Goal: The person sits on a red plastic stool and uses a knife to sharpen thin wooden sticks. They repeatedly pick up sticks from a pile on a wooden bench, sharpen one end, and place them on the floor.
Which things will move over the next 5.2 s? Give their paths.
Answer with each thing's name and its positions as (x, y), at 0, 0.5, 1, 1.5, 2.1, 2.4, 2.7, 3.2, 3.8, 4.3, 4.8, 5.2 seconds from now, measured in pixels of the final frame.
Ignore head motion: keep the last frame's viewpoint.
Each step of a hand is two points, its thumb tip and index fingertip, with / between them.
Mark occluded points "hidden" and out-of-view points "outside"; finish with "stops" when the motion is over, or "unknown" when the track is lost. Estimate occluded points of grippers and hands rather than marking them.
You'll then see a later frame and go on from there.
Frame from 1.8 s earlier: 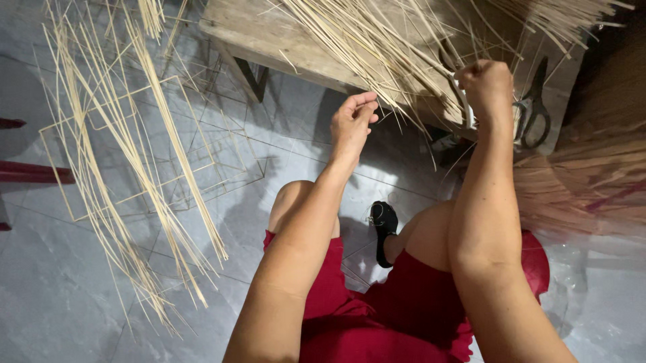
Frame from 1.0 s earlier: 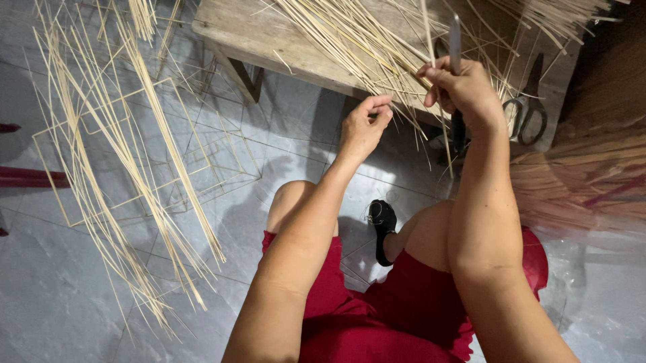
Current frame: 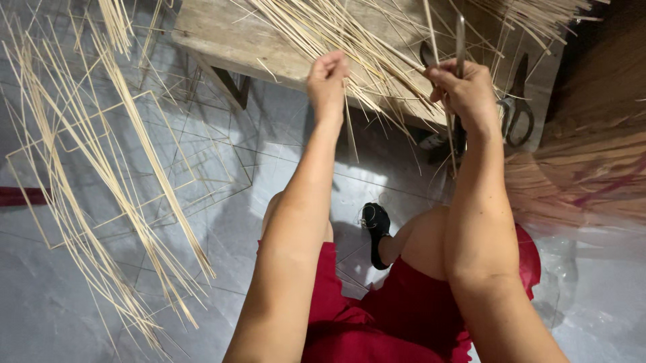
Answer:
black-handled knife: (460, 86) (464, 67) (437, 115) (393, 196) (511, 149) (520, 151) (539, 151) (571, 83) (468, 171) (394, 212) (390, 215) (382, 219)
thin bamboo stick: (346, 86) (287, 83) (292, 88) (374, 140) (301, 171) (281, 165) (267, 173) (277, 199) outside (78, 214) (88, 199) hidden
long bamboo stick with a kink: (439, 73) (447, 56) hidden hidden hidden hidden hidden hidden hidden hidden hidden hidden
left hand: (345, 60)/(342, 52) (276, 59)/(277, 50) (287, 78)/(292, 71) (322, 230)/(331, 218) (129, 315)/(140, 302) (89, 317)/(99, 309) (73, 320)/(84, 310) (70, 351)/(73, 344) (26, 304)/(33, 297) (96, 252)/(101, 247) (116, 242)/(117, 239) (120, 228)/(111, 220)
right hand: (433, 69)/(429, 72) (444, 63)/(441, 66) (435, 39)/(427, 52) (385, 190)/(347, 159) (553, 118)/(496, 84) (555, 131)/(516, 80) (567, 135)/(549, 80) (575, 79)/(605, 47) (474, 149)/(468, 126) (390, 188)/(378, 181) (387, 188)/(373, 189) (370, 190)/(360, 190)

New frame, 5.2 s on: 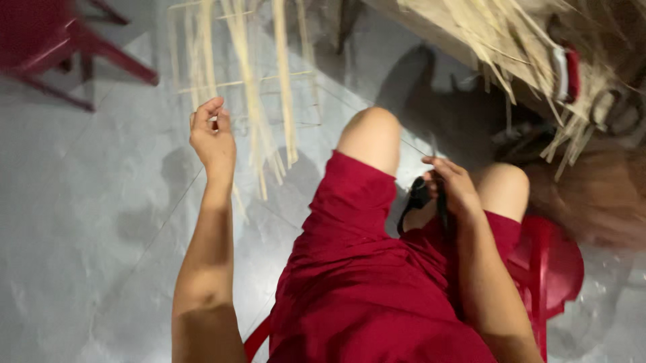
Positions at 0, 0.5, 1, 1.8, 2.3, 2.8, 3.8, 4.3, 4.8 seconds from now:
black-handled knife: (440, 190) (513, 111) (517, 60) (575, 137) (477, 212) (531, 248) (523, 275) (521, 265) (506, 242)
long bamboo stick with a kink: hidden hidden hidden (546, 80) (443, 145) (549, 210) (530, 229) (524, 225) (509, 204)
left hand: (222, 111)/(219, 101) (434, 95)/(438, 88) (430, 94)/(435, 88) (450, 100)/(459, 89) (469, 289)/(489, 294) (522, 220)/(552, 205) (492, 221)/(568, 219) (483, 215)/(539, 221) (491, 205)/(508, 199)
right hand: (438, 159)/(426, 158) (515, 72)/(512, 69) (512, 62)/(523, 59) (550, 128)/(545, 122) (455, 208)/(453, 209) (553, 250)/(539, 217) (539, 274)/(537, 224) (534, 258)/(534, 228) (516, 234)/(523, 202)

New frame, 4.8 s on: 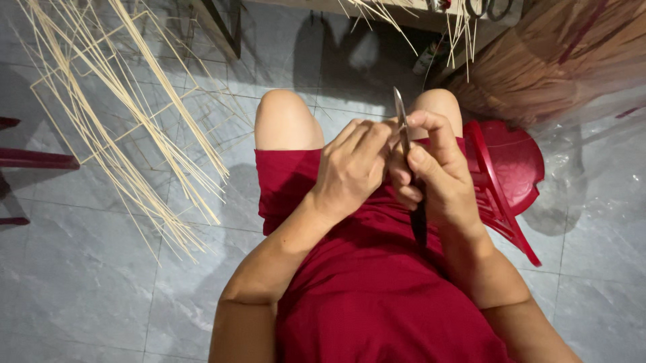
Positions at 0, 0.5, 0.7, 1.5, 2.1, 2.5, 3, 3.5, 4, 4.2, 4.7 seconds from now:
black-handled knife: (410, 163) (400, 164) (400, 162) (392, 184) (410, 190) (434, 188) (470, 200) (482, 208) (484, 210) (482, 207) (484, 203)
long bamboo stick with a kink: (398, 129) (386, 128) (387, 124) (331, 90) (375, 93) (408, 144) (391, 140) (393, 135) (371, 111) (370, 112) (371, 125)
left hand: (389, 137)/(393, 125) (371, 134)/(385, 123) (377, 136)/(368, 95) outside (357, 102)/(364, 90) (407, 148)/(412, 134) (438, 157)/(445, 149) (446, 163)/(451, 159) (453, 164)/(455, 159) (451, 167)/(453, 161) (448, 162)/(455, 156)
right hand: (413, 153)/(409, 122) (401, 146)/(394, 121) (398, 143)/(390, 119) (371, 147)/(365, 141) (397, 169)/(376, 147) (444, 184)/(420, 138) (490, 193)/(450, 151) (496, 202)/(459, 163) (491, 205)/(463, 168) (491, 200)/(464, 171) (491, 194)/(472, 165)

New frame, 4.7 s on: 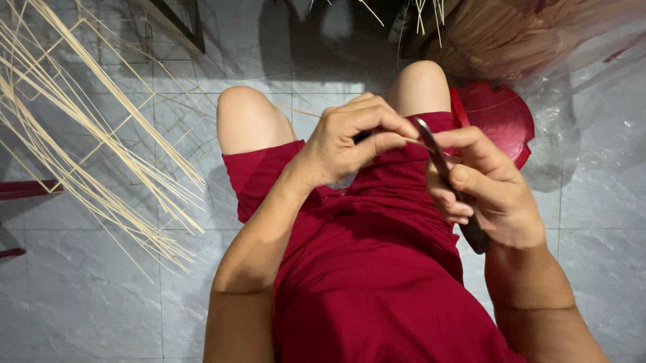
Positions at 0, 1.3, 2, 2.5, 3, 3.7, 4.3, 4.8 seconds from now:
black-handled knife: (448, 182) (374, 161) (378, 140) (364, 141) (365, 142) (374, 136) (389, 117) (398, 127)
long bamboo stick with a kink: (318, 116) (355, 87) (348, 63) (326, 71) (313, 69) (343, 54) (377, 36) (376, 63)
thin bamboo strip with frayed tip: hidden hidden hidden (208, 34) (242, 19) (264, 53) (186, 75) (120, 141)
left hand: (405, 144)/(411, 136) (363, 61)/(354, 53) (329, 56)/(305, 10) (318, 44)/(328, 43) (292, 23)/(300, 25) (259, 24)/(260, 12) (152, 55)/(151, 38) (8, 112)/outside
right hand: (454, 172)/(433, 143) (352, 131)/(343, 120) (356, 113)/(347, 104) (343, 116)/(332, 106) (344, 118)/(335, 109) (355, 107)/(346, 103) (376, 86)/(365, 76) (384, 95)/(372, 87)

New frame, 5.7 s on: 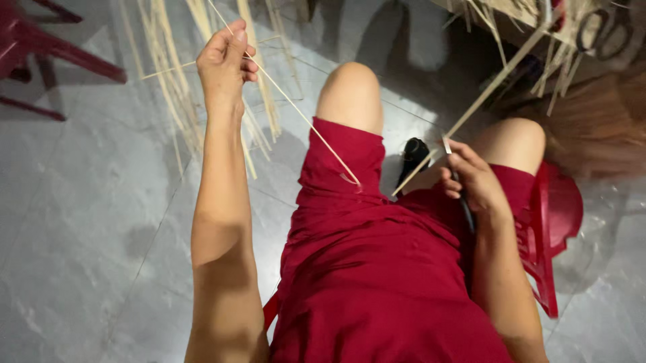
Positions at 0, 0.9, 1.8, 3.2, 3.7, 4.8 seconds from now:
black-handled knife: (458, 184) (490, 213) (503, 193) (481, 177) (443, 155) (453, 153)
long bamboo stick with a kink: (472, 109) (445, 102) (445, 102) (445, 102) (445, 102) (456, 103)
thin bamboo strip with frayed tip: (278, 88) (394, 66) (412, 72) (218, 59) (218, 59) hidden
left hand: (241, 32)/(244, 24) (351, 10)/(356, 3) (368, 24)/(376, 19) (217, 38)/(218, 39) (219, 38)/(218, 40) (418, 84)/(419, 74)
right hand: (453, 156)/(445, 142) (482, 195)/(476, 165) (510, 172)/(521, 141) (477, 157)/(479, 142) (427, 159)/(440, 132) (446, 150)/(460, 135)

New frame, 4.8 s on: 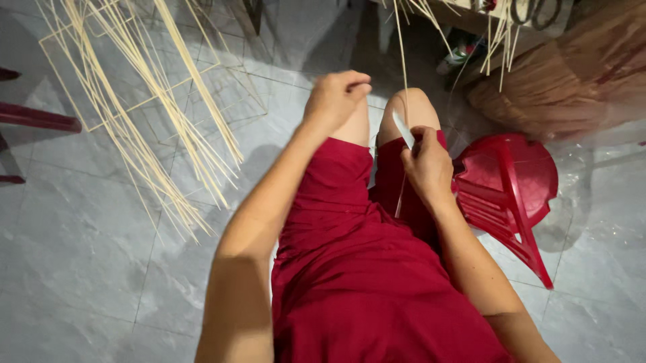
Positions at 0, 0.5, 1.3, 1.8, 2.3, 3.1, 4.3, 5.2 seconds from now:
black-handled knife: (414, 149) (435, 169) (453, 167) (462, 161) (459, 164) (453, 161) (449, 154) (431, 157)
long bamboo stick with a kink: (406, 101) (418, 104) (395, 123) (422, 162) (414, 163) (416, 165) (416, 164) (397, 158)
left hand: (366, 88)/(366, 78) (424, 81)/(433, 73) (384, 6)/outside (424, 103)/(454, 57) (413, 105)/(458, 73) (399, 111)/(450, 73) (411, 102)/(454, 71) (400, 110)/(413, 100)
right hand: (406, 148)/(418, 131) (428, 170)/(430, 165) (449, 149)/(436, 123) (487, 143)/(468, 78) (480, 149)/(464, 92) (463, 143)/(461, 89) (458, 133)/(457, 89) (438, 130)/(427, 98)

